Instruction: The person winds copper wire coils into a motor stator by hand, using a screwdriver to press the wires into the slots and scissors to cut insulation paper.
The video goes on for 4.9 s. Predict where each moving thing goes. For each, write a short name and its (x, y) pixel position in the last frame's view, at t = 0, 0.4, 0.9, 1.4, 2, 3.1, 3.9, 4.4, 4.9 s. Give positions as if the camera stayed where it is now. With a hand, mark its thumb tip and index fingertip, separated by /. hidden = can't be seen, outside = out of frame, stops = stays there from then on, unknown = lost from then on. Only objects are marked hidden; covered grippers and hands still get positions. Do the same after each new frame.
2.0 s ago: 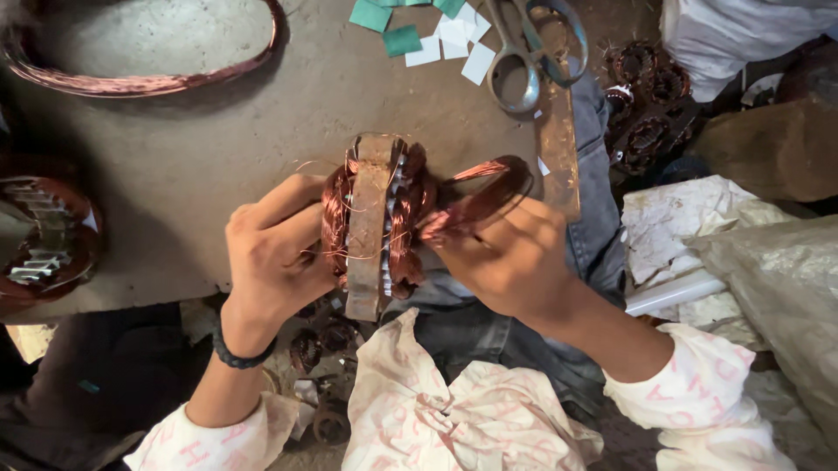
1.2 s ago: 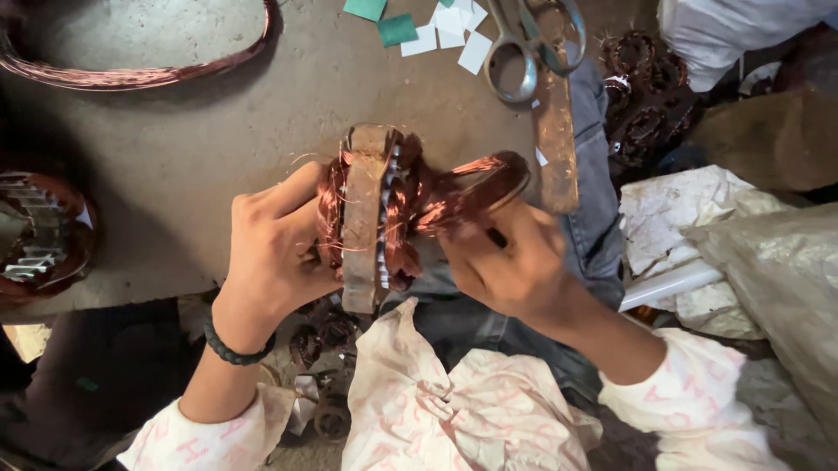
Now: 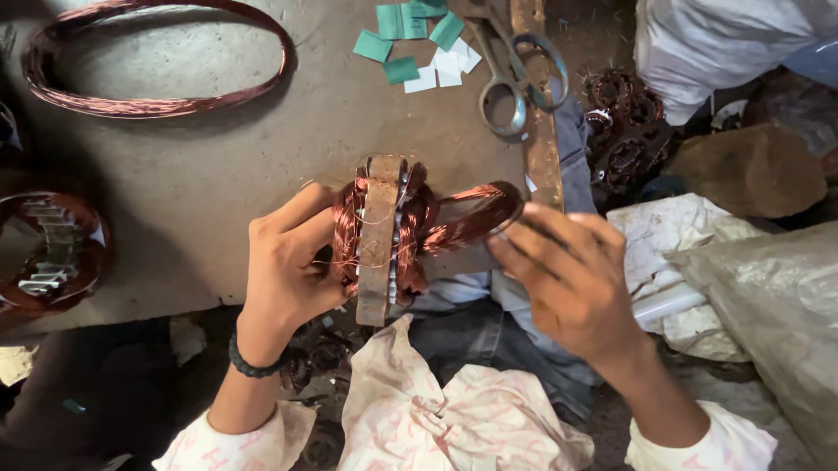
motor stator with copper windings: (380, 238) (376, 225) (380, 230) (385, 231) (388, 232) (377, 208) stops
small white insulation paper piece: (481, 183) (486, 257) hidden hidden hidden hidden hidden hidden hidden
left hand: (354, 249)/(363, 212) (359, 248)/(360, 212) (359, 246)/(358, 210) (355, 245)/(365, 206) (350, 247)/(352, 216) (333, 223)/(333, 218) (333, 219)/(336, 208) (352, 226)/(338, 212) (349, 226)/(338, 215)
right hand: (515, 265)/(499, 240) (512, 275)/(497, 247) (453, 247)/(455, 243) (447, 257)/(446, 245) (406, 308)/(403, 265) (436, 213)/(453, 186) (429, 241)/(434, 227) stops

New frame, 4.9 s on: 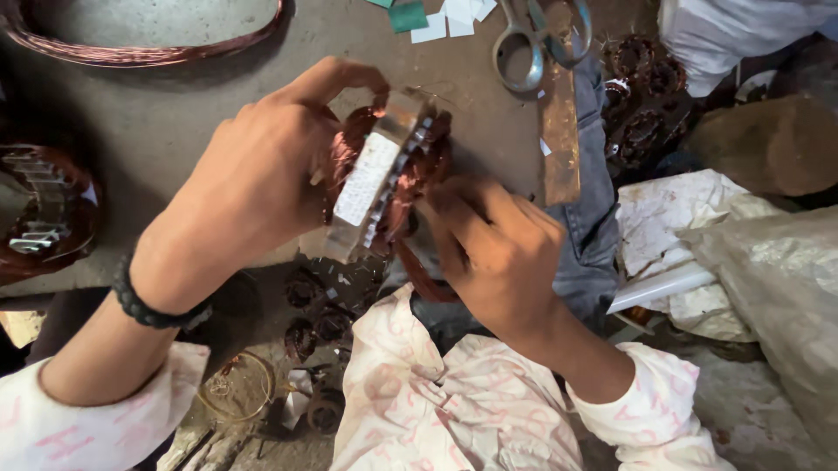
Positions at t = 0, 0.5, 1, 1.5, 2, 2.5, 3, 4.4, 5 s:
motor stator with copper windings: (381, 174) (390, 182) (394, 178) (397, 182) (393, 176) (394, 178) (391, 179) (344, 178) (356, 182)
left hand: (347, 189)/(336, 177) (345, 190)/(348, 172) (341, 191)/(338, 177) (343, 186)/(358, 164) (336, 187)/(344, 171) (334, 197)/(327, 186) (333, 199)/(323, 194) (334, 175)/(320, 148) (354, 176)/(343, 141)
right hand: (432, 207)/(434, 196) (432, 207)/(434, 198) (433, 207)/(429, 184) (437, 217)/(434, 203) (444, 221)/(436, 207) (422, 241)/(431, 226) (443, 201)/(457, 187) (365, 266)/(374, 224) (464, 95)/(471, 161)

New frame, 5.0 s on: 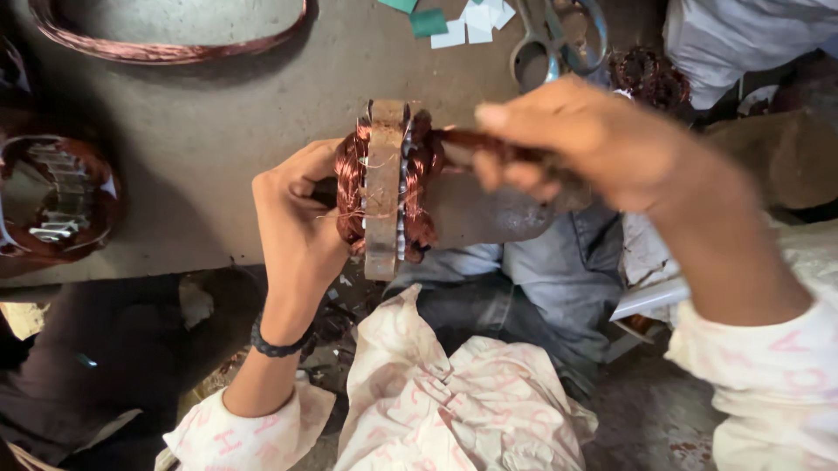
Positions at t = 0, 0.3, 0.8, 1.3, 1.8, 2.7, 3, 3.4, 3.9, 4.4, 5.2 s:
motor stator with copper windings: (385, 188) (400, 192) (391, 203) (399, 204) (387, 194) (380, 191) (386, 191) (395, 192) (388, 197) (386, 199) (378, 204)
left hand: (383, 183)/(374, 149) (383, 180)/(377, 159) (385, 192)/(382, 162) (384, 194)/(383, 154) (380, 187)/(378, 158) (379, 178)/(365, 146) (372, 214)/(377, 204) (378, 211)/(389, 196) (344, 185)/(341, 168) (378, 190)/(379, 177) (353, 227)/(345, 211)
right hand: (497, 112)/(497, 175) (520, 130)/(523, 181) (455, 216)/(455, 211) (457, 207)/(447, 199) (508, 196)/(485, 171) (461, 227)/(443, 211) (431, 231)/(424, 210) (443, 218)/(447, 201) (446, 196)/(440, 188) (438, 203)/(441, 183) (439, 211)/(440, 194)

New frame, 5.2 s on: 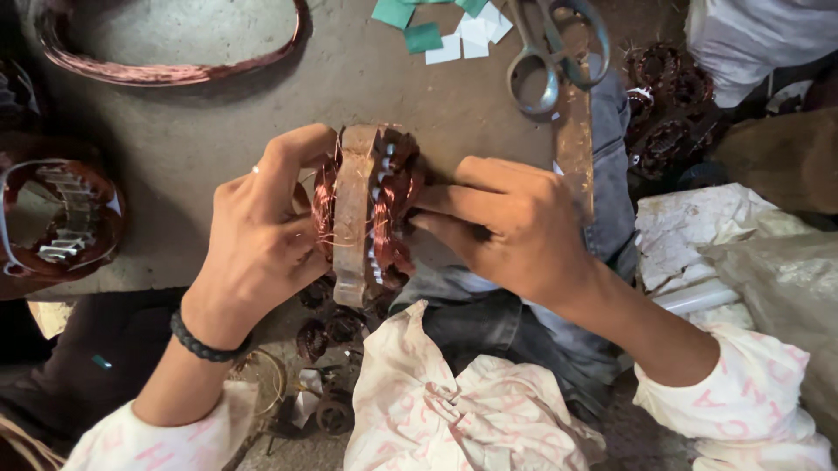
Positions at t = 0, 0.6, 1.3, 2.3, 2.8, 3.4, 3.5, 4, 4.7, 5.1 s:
motor stator with copper windings: (361, 213) (369, 218) (354, 212) (376, 213) (378, 216) (369, 193) (371, 198) (375, 205) (373, 200) (380, 204)
small white insulation paper piece: (443, 48) (443, 48) (443, 48) (443, 48) (443, 48) (432, 44) (443, 88) (480, 260) (437, 226) hidden
left hand: (339, 236)/(328, 221) (352, 215)/(349, 195) (355, 225)/(345, 197) (360, 232)/(363, 204) (346, 234)/(350, 220) (396, 266)/(394, 196) (392, 267)/(394, 207) (390, 272)/(392, 212) (386, 270)/(381, 203) (390, 267)/(385, 201)
right hand: (423, 219)/(423, 202) (433, 221)/(428, 207) (427, 212)/(429, 207) (430, 215)/(436, 201) (443, 232)/(441, 220) (447, 112)/(449, 60) (446, 145)/(454, 100) (497, 269)/(486, 249) (470, 234)/(467, 224) (425, 225)/(427, 211)

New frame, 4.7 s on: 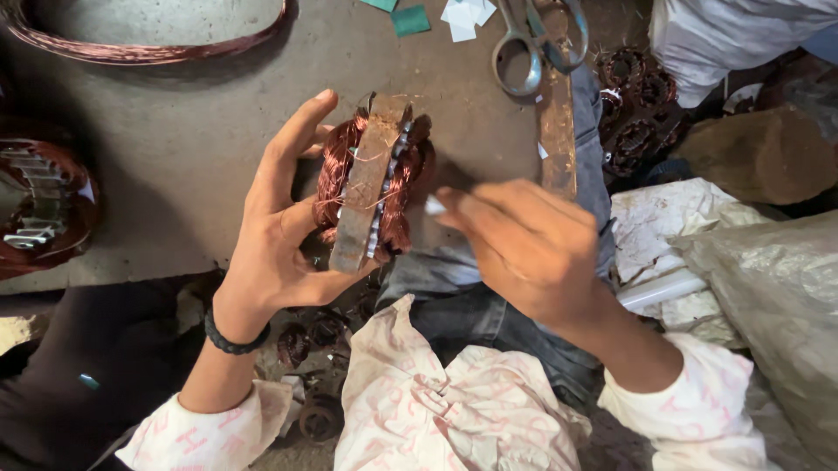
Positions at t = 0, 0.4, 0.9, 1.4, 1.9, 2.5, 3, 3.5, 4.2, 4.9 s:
motor stator with copper windings: (371, 182) (377, 185) (380, 186) (387, 193) (389, 191) (381, 189) (388, 149) (352, 123) (370, 112) (418, 134)
left hand: (382, 253)/(379, 183) (386, 250)/(383, 182) (387, 250)/(383, 182) (383, 250)/(385, 181) (384, 251)/(383, 184) (410, 298)/(311, 158) (361, 211)/(319, 108) (297, 172)/(291, 96) (355, 122)/(312, 38) (490, 113)/outside
right hand: (465, 215)/(463, 203) (421, 205)/(424, 190) (426, 202)/(425, 192) (430, 203)/(429, 191) (432, 209)/(429, 198) (427, 197)/(431, 192) (419, 191)/(417, 169) (406, 182)/(404, 162) (421, 208)/(404, 188) (430, 274)/(414, 204)

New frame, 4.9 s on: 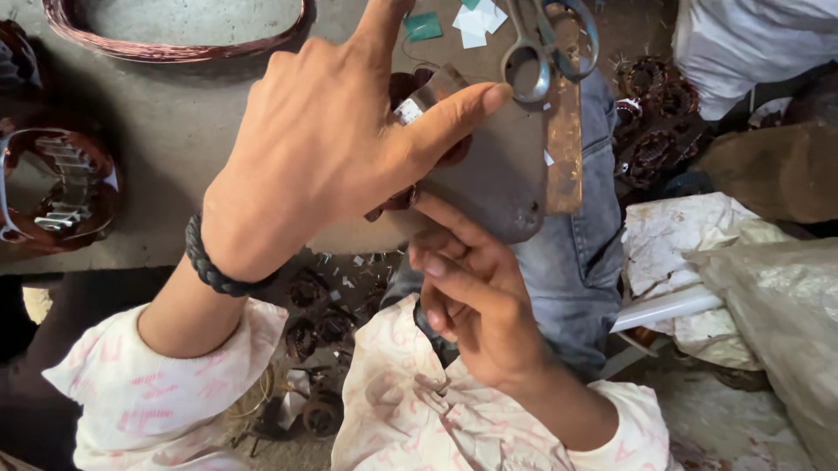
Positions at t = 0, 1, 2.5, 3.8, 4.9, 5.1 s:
motor stator with copper windings: (416, 131) (413, 132) (429, 145) (395, 172) stops
left hand: (485, 109)/outside (465, 107)/(412, 80) (503, 133)/(413, 28) (393, 258)/(369, 195) (340, 210)/(340, 156) (343, 198)/(366, 150)
right hand: (428, 271)/(416, 202) (417, 212)/(402, 205) (586, 295)/(595, 262) (470, 191)/(450, 181) (490, 189)/(490, 138) (457, 191)/(456, 132)

